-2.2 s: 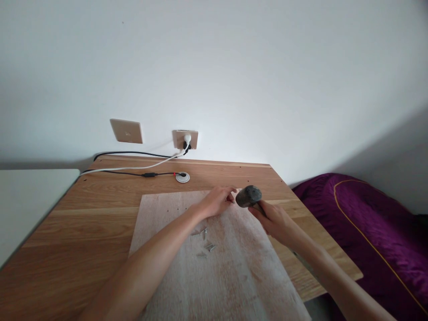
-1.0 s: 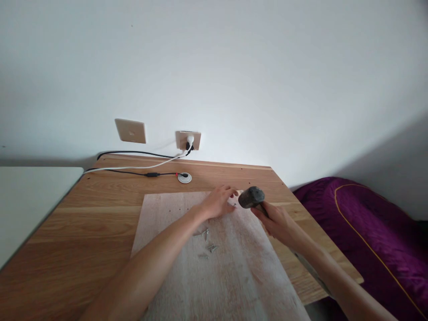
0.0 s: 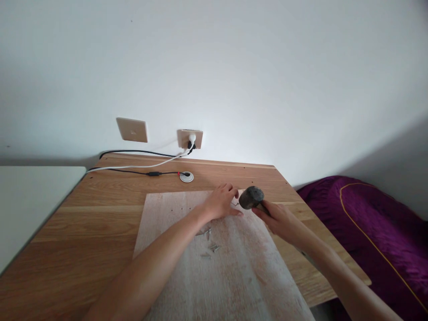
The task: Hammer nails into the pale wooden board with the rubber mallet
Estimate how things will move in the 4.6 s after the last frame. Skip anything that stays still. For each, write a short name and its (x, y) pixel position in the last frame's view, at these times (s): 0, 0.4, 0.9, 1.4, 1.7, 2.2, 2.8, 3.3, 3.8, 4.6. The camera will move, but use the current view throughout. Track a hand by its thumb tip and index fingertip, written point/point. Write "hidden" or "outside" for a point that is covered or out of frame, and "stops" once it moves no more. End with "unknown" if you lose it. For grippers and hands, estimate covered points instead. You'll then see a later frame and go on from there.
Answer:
dark rubber mallet: (251, 198) (253, 196) (249, 197) (250, 199) (250, 197) (253, 201) (257, 219) stops
small silver nail: hidden hidden hidden hidden hidden hidden (183, 227) (183, 225) (198, 209) (228, 201)
left hand: (242, 216)/(237, 200) (240, 213)/(237, 201) (240, 211)/(236, 202) (234, 203)/(237, 205) (234, 203)/(237, 205) (232, 203)/(236, 206) (206, 225)/(208, 224) (188, 227)/(173, 232) (183, 225)/(186, 229) (224, 203)/(229, 204)
right hand: (253, 207)/(253, 211) (252, 206)/(254, 212) (252, 208)/(252, 212) (252, 208)/(254, 214) (253, 208)/(255, 213) (254, 211)/(256, 218) (258, 230)/(255, 234) (255, 231)/(254, 236) (257, 231)/(252, 234) (258, 229)/(252, 230)

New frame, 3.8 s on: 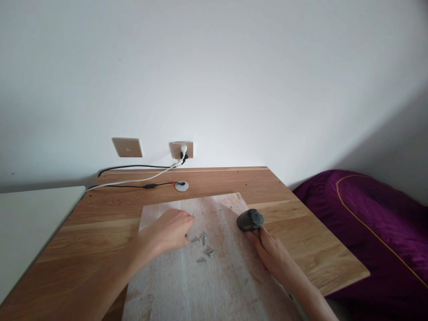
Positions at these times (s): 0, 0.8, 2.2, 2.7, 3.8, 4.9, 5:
small silver nail: (193, 217) (222, 206) (224, 206) (223, 204) (220, 206) stops
left hand: (180, 233)/(183, 237) (219, 208)/(224, 209) (220, 208)/(225, 210) (219, 209)/(226, 205) (219, 209)/(221, 210) stops

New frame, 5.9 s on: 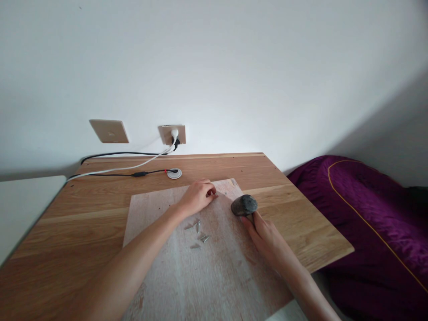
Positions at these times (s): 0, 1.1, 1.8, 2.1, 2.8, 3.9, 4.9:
dark rubber mallet: (244, 206) (245, 206) (244, 205) (245, 205) (236, 195) (231, 190) (225, 188)
right hand: (245, 218)/(243, 222) (245, 218)/(243, 222) (245, 217)/(243, 221) (245, 218)/(242, 221) (235, 208)/(236, 212) (232, 202)/(236, 211) (226, 200)/(229, 206)

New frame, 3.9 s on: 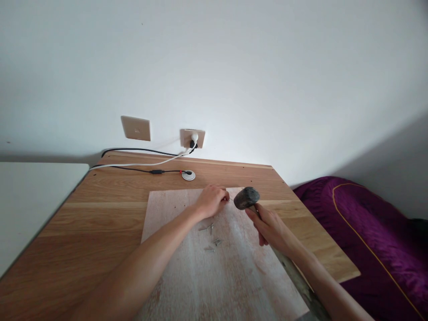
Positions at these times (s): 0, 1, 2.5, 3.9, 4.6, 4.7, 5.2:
dark rubber mallet: (247, 198) (241, 195) (251, 211) stops
small silver nail: (226, 200) (227, 201) (236, 196) (220, 199) (217, 196) stops
left hand: (227, 201)/(228, 203) (228, 202)/(227, 202) (234, 199)/(230, 203) (218, 201)/(218, 202) (216, 198)/(215, 200) (215, 198)/(214, 200) (213, 199)/(216, 197)
right hand: (247, 210)/(250, 219) (241, 207)/(242, 213) (251, 223)/(249, 230) stops

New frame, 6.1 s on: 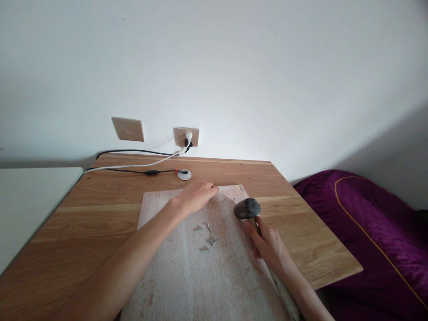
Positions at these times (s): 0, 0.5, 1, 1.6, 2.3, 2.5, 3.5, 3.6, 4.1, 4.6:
left hand: (206, 195)/(211, 198) (212, 200)/(214, 202) stops

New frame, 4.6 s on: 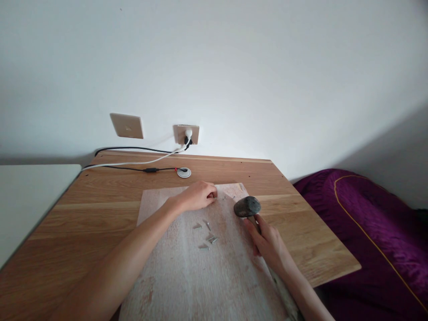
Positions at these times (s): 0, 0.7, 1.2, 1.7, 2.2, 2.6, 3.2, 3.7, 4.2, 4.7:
dark rubber mallet: (247, 207) (247, 207) (247, 207) (247, 207) (247, 207) (247, 207) (247, 207) (247, 207) (235, 194) (223, 192)
right hand: (246, 220)/(245, 226) (246, 219)/(245, 226) (246, 219)/(245, 226) (246, 220)/(245, 226) (246, 220)/(245, 227) (246, 219)/(245, 226) (246, 219)/(246, 227) (246, 220)/(246, 227) (236, 207)/(237, 217) (225, 204)/(226, 214)

